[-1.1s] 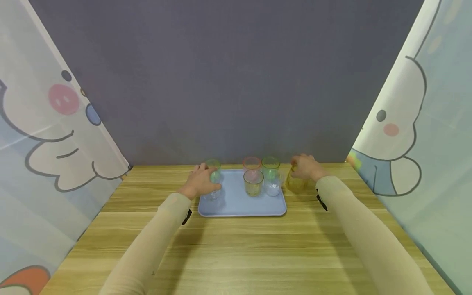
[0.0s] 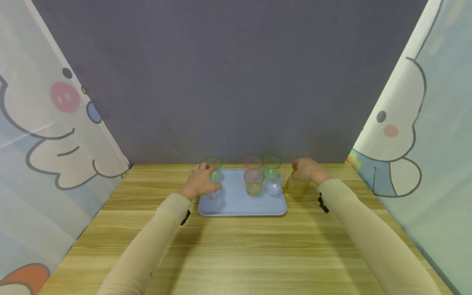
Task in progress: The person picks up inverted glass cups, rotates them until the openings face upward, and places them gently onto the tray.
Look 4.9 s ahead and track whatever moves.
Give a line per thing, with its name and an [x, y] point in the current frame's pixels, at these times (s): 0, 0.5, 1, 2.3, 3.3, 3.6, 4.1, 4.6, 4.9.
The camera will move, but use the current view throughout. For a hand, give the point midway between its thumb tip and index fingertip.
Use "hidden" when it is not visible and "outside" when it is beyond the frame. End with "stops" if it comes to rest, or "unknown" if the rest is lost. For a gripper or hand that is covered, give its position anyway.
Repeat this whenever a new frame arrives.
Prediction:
tall amber glass cup: [297, 182] [297, 183] [298, 182] [299, 183] [293, 183] [287, 182] [278, 179] [268, 179] [266, 178]
left hand: [217, 177] [216, 179] [216, 179] [214, 178] [215, 172] [218, 172] [220, 171] [224, 169] [225, 170]
right hand: [295, 174] [297, 173] [298, 172] [302, 175] [299, 174] [296, 173] [290, 171] [283, 170] [281, 170]

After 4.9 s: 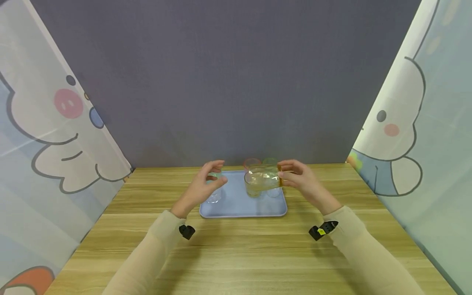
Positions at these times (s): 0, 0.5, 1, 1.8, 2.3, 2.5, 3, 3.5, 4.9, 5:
tall amber glass cup: [265, 179] [260, 179] [253, 179] [248, 179] [246, 181] [245, 182] [241, 182] [235, 178] [231, 166] [231, 166]
left hand: [224, 171] [229, 172] [233, 174] [234, 176] [232, 176] [231, 178] [228, 178] [225, 173] [229, 165] [229, 166]
right hand: [280, 171] [274, 171] [269, 172] [262, 174] [261, 175] [260, 175] [260, 179] [260, 197] [274, 222] [274, 222]

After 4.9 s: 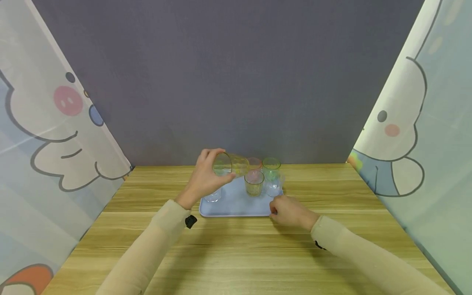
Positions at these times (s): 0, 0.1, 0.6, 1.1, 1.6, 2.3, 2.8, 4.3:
tall amber glass cup: [232, 166] [231, 165] [231, 163] [229, 160] [230, 161] [232, 166] [233, 170] [234, 175]
left hand: [229, 164] [229, 165] [230, 162] [230, 158] [230, 158] [234, 161] [236, 165] [243, 170]

